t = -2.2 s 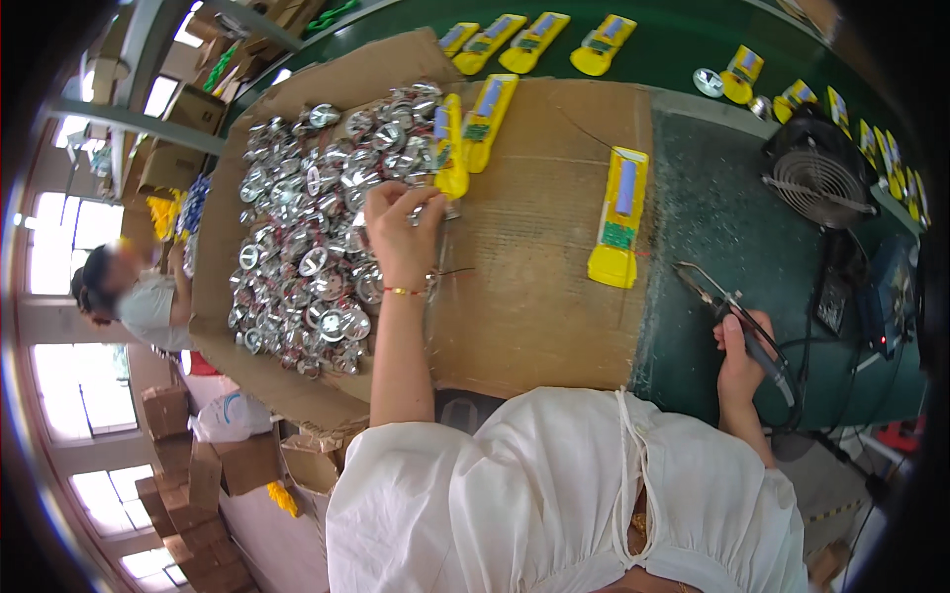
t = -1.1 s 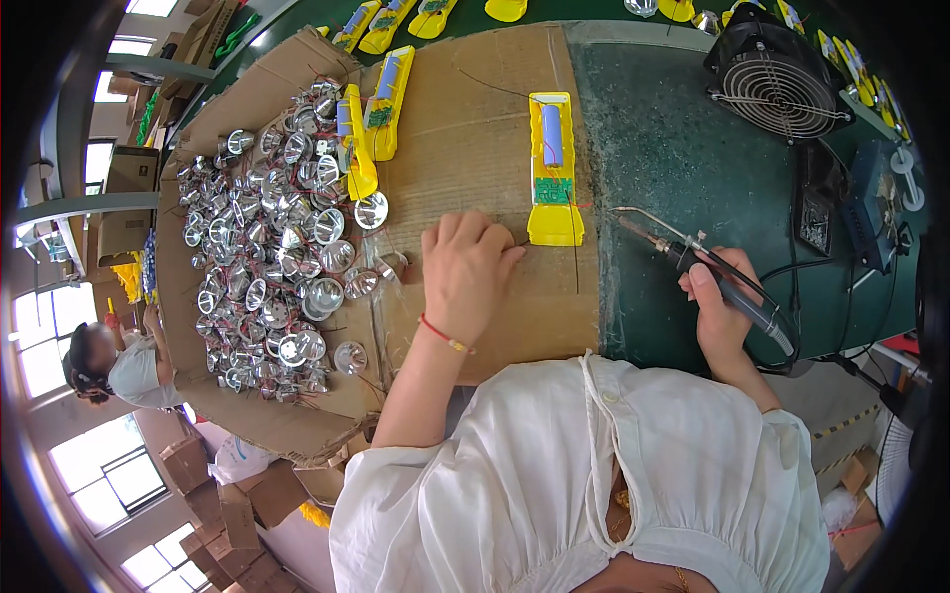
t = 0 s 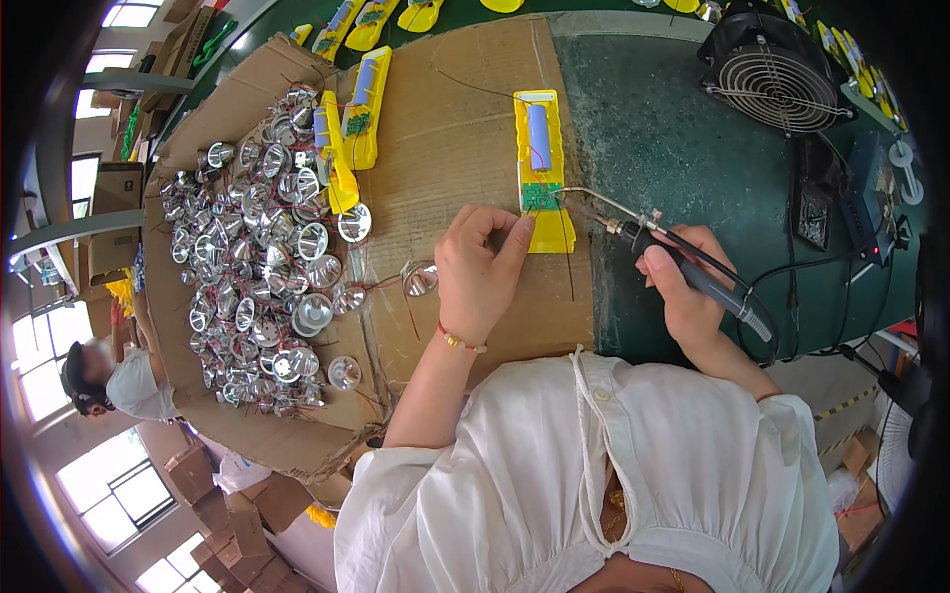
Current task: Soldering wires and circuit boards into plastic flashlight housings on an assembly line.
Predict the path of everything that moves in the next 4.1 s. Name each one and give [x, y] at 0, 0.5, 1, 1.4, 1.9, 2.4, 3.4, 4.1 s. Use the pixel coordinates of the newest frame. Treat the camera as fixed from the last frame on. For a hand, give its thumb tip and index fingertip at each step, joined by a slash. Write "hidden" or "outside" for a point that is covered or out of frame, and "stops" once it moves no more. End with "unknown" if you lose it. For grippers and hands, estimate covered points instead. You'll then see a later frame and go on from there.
soldering iron with solder feeder: [677, 262] [662, 256] [678, 256] [714, 263] [716, 268] [722, 249] [694, 298] [678, 303]
yellow flashlight housing: [542, 172] [542, 172] [542, 172] [538, 170] outside stops
yellow flashlight housing: [502, 4] [502, 4] [502, 4] [502, 4] outside [531, 158] [523, 178] [523, 178]
silver reflector with wires: hidden hidden hidden [514, 282] outside stops
silver reflector with wires: [422, 277] [422, 277] [422, 277] [422, 277] [422, 277] [422, 277] [422, 277] [397, 260]
left hand: [526, 219]/[514, 224] [525, 213]/[515, 219] [526, 216]/[517, 224] [508, 227]/[497, 226] outside [547, 232]/[521, 162] [410, 278]/[413, 261] [412, 277]/[409, 268]
right hand: [651, 248]/[657, 240] [630, 242]/[641, 235] [649, 240]/[656, 233] [692, 246]/[699, 240] [688, 250]/[698, 245] [706, 234]/[710, 228] [671, 282]/[680, 270] [648, 293]/[660, 279]

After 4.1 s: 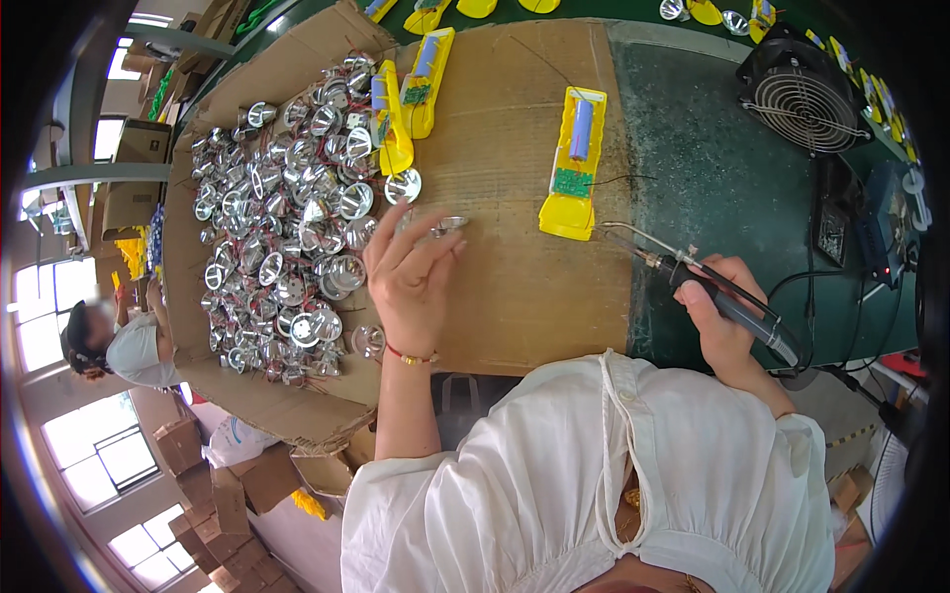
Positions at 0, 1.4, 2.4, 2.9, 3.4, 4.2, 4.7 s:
soldering iron with solder feeder: [712, 294] [688, 247] [692, 260] [714, 278] [741, 263] [746, 254] [744, 269]
yellow flashlight housing: [574, 163] [574, 163] [574, 163] [573, 163] [651, 25] outside outside
silver reflector with wires: [445, 225] hidden hidden hidden [638, 83] [684, 9] [684, 9]
left hand: [455, 247]/[454, 236] [546, 197]/[535, 208] [556, 209]/[546, 209] [549, 205]/[539, 209] [625, 39]/[613, 43] [520, 216]/[491, 163] [419, 245]/[417, 248]
right hand: [686, 282]/[696, 270] [661, 229]/[668, 226] [664, 241]/[671, 238] [690, 267]/[695, 260] [719, 244]/[724, 244] [728, 236]/[729, 233] [728, 252]/[731, 244]

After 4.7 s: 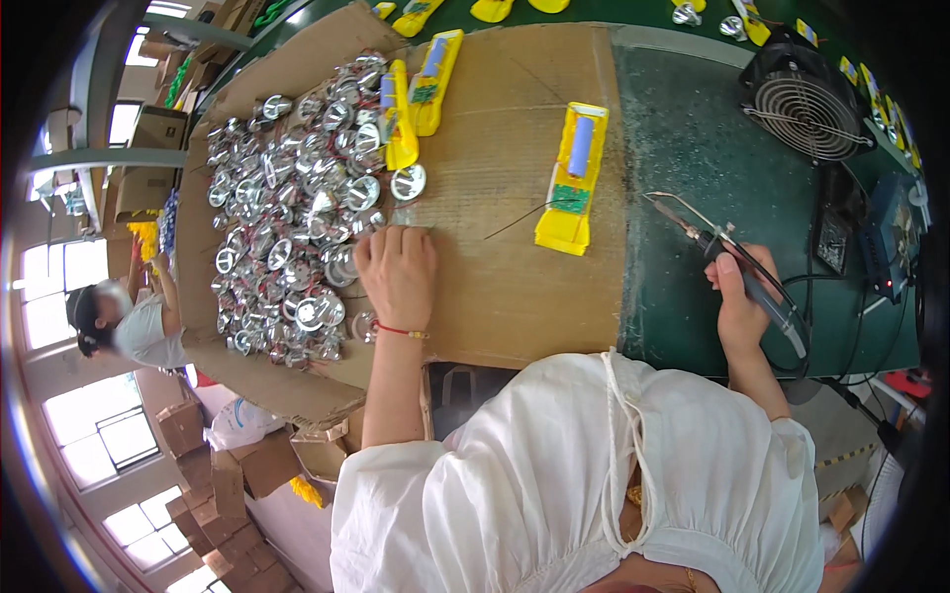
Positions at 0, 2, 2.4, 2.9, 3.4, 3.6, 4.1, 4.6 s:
soldering iron with solder feeder: [738, 271] [687, 275] [674, 271] [701, 276] [741, 277] [728, 280] [734, 273] [742, 259]
yellow flashlight housing: [573, 178] [573, 178] [573, 178] [573, 178] [610, 128] [666, 19] outside outside
yellow flashlight housing: outside outside outside outside outside outside [598, 25] [564, 176]
silver reflector with wires: hidden hidden hidden hidden [576, 217] [629, 73] [665, 10] [665, 10]
left hand: [421, 237]/[419, 239] [556, 212]/[548, 207] [555, 211]/[547, 209] [552, 211]/[545, 211] [574, 165]/[566, 170] [637, 37]/[627, 41] [604, 54]/[598, 16] [408, 216]/[392, 208]
right hand: [721, 254]/[726, 246] [663, 258]/[673, 251] [648, 257]/[659, 251] [678, 262]/[686, 256] [720, 261]/[728, 258] [707, 263]/[716, 260] [714, 263]/[721, 258] [736, 247]/[736, 243]

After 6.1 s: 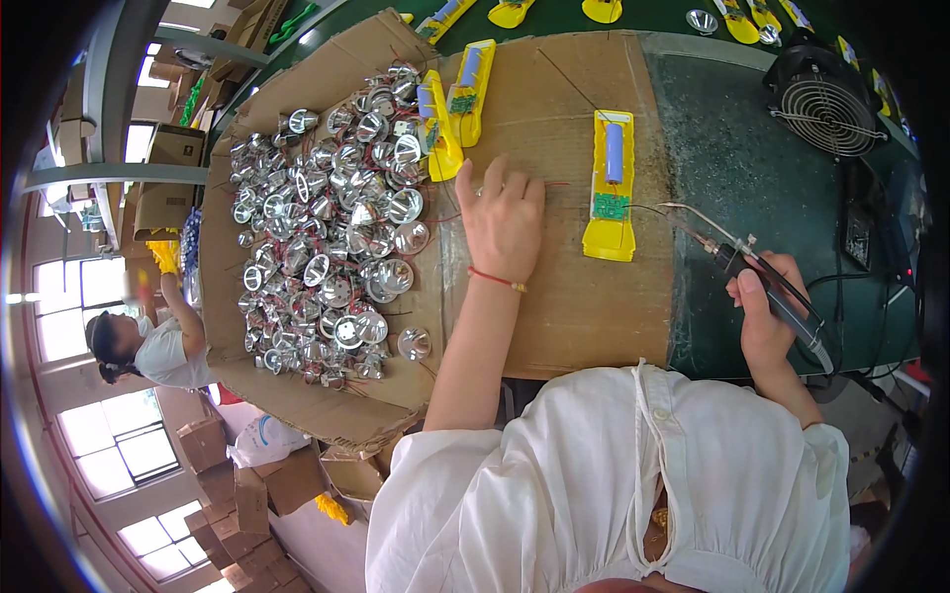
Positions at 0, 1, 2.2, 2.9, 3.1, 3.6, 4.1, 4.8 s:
soldering iron with solder feeder: [760, 289] [717, 275] [781, 259] [771, 277] [771, 274] [764, 278] [719, 266] [735, 261]
silver reflector with wires: [520, 231] [576, 284] [574, 283] [567, 280] [567, 280] [568, 276] [582, 280] [584, 277]
left hand: [535, 191]/[533, 179] [597, 237]/[592, 234] [595, 232]/[586, 234] [528, 209]/[520, 204] [507, 289]/[493, 290] [562, 224]/[556, 223] [588, 224]/[580, 232] [592, 220]/[582, 230]
right hand: [743, 273]/[746, 263] [692, 263]/[703, 256] [770, 243]/[774, 232] [759, 260]/[759, 250] [758, 258]/[758, 248] [751, 268]/[756, 260] [691, 255]/[700, 243] [711, 246]/[715, 238]

